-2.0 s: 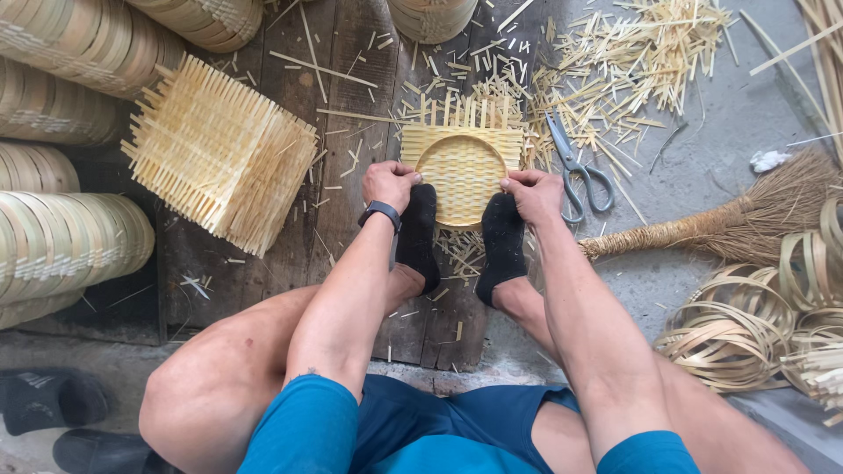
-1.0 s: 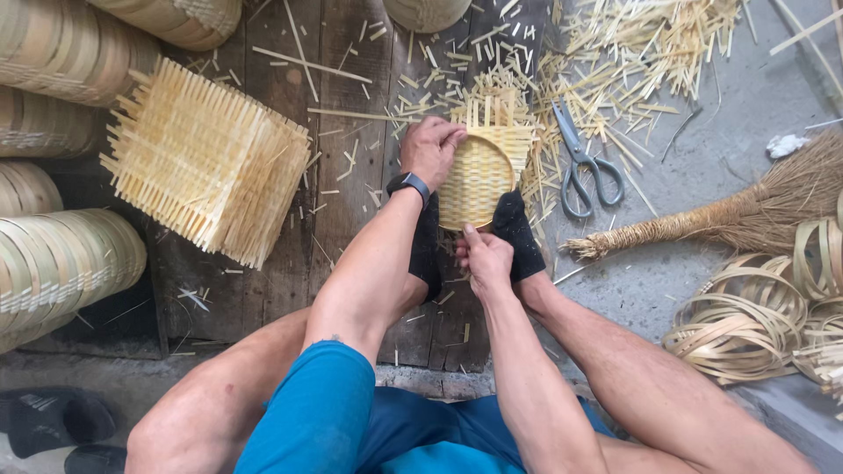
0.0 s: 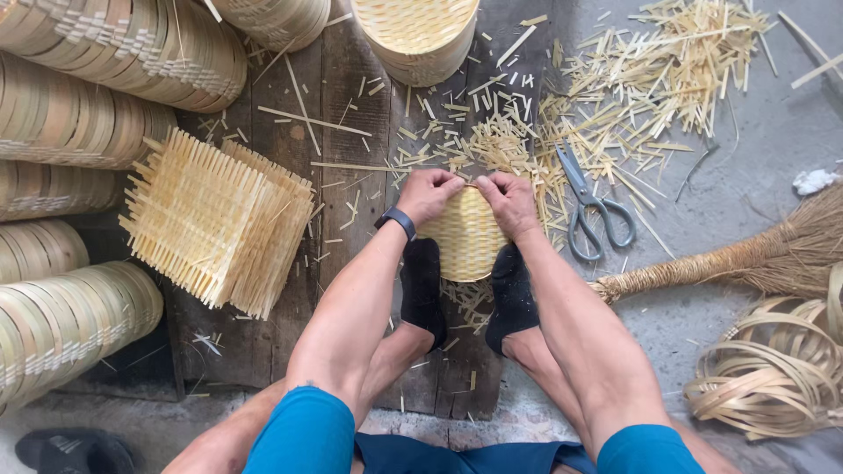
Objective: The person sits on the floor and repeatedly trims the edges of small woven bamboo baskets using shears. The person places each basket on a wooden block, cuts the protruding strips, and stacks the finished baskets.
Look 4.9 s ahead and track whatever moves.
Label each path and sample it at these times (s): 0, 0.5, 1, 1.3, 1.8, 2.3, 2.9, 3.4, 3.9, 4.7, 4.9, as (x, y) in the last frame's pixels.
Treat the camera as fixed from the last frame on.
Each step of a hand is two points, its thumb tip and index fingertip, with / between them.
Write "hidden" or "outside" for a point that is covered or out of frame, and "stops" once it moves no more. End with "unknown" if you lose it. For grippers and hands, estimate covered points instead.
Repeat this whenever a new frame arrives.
metal shears: (586, 201) (586, 201) (586, 201) (586, 201) (586, 201) (586, 201) (590, 226) (564, 244) (557, 247) (550, 229) (562, 235)
small woven bamboo basket with hoop rim: (466, 233) (463, 244) (461, 236) (507, 213) (453, 245) (464, 235) (489, 190) stops
round wooden mold with block handle: hidden hidden hidden hidden (484, 256) (483, 253) (484, 226) (486, 226) (488, 226) (490, 232) (492, 235)
left hand: (461, 184)/(457, 181) (424, 210)/(414, 207) (423, 218)/(414, 210) (495, 241)/(486, 209) (427, 265)/(429, 259) (423, 237)/(418, 229) (507, 244)/(455, 206) (518, 240)/(453, 210) (519, 245)/(458, 208) (514, 254)/(464, 207) (506, 262)/(475, 205)
right hand: (479, 184)/(480, 192) (430, 196)/(452, 194) (521, 164)/(526, 166) (699, 256)/(705, 246) (483, 283)/(502, 218) (473, 276)/(489, 217) (591, 264)/(605, 246) (558, 269)/(589, 254) (554, 274)/(585, 257) (560, 251)/(584, 240) (578, 252)/(591, 242)

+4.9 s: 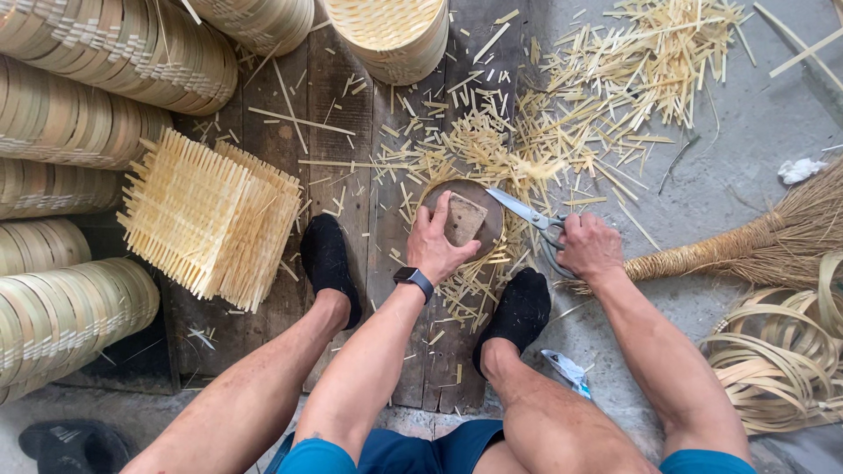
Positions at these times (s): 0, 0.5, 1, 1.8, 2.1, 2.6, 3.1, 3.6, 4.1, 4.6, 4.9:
metal shears: (541, 221) (535, 216) (521, 212) (532, 221) (533, 222) (538, 218) (534, 215) (545, 217) (593, 201) stops
small woven bamboo basket with hoop rim: (460, 177) (461, 182) (449, 182) (445, 182) (448, 183) hidden hidden hidden (471, 189) (481, 201) (475, 193)
round wooden mold with block handle: (464, 219) (466, 224) (461, 224) (453, 223) (460, 225) (456, 225) (463, 224) (464, 231) (471, 238) stops
left hand: (477, 246)/(446, 189) (458, 251)/(466, 195) (480, 248)/(436, 192) (473, 247)/(429, 195) (464, 254)/(442, 196) (478, 246)/(431, 196) (472, 252)/(459, 195) (465, 268)/(472, 208) (448, 196)/(438, 184) (465, 198)/(463, 194) (432, 213)/(427, 215)
right hand: (557, 238)/(570, 229) (541, 239)/(569, 221) (533, 236)/(559, 219) (539, 243)/(562, 223) (550, 233)/(563, 230) (553, 232)/(566, 221) (537, 237)/(568, 220) (560, 231)/(573, 235) (519, 229)/(525, 216) (502, 223)/(506, 221) (511, 237)/(509, 240)

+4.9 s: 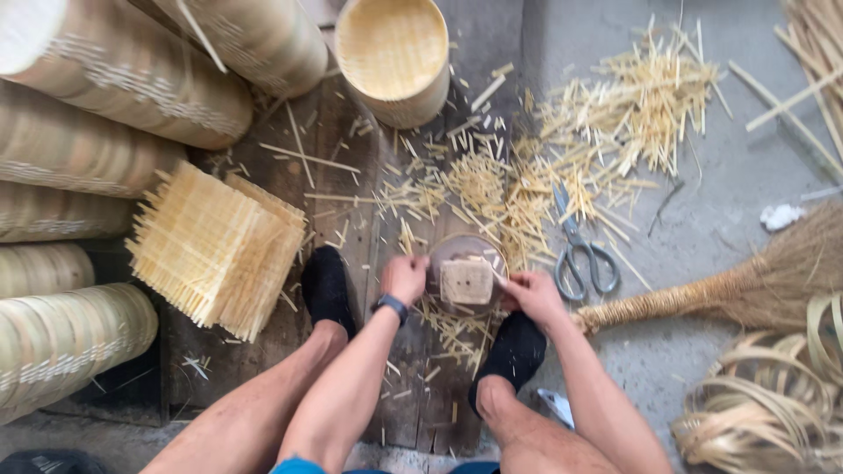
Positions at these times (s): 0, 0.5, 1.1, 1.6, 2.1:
small woven bamboo basket with hoop rim: (466, 240) (463, 237) (459, 224) (466, 236) (481, 229)
round wooden mold with block handle: (466, 276) (461, 285) (456, 276) (471, 298) (483, 291)
left hand: (425, 258)/(421, 260) (431, 268)/(426, 268) (445, 287)/(448, 294) (450, 256)/(454, 248) (461, 241)/(464, 235)
right hand: (501, 282)/(499, 284) (506, 276)/(501, 279) (491, 287)/(486, 287) (472, 275)/(499, 258) (487, 268)/(503, 257)

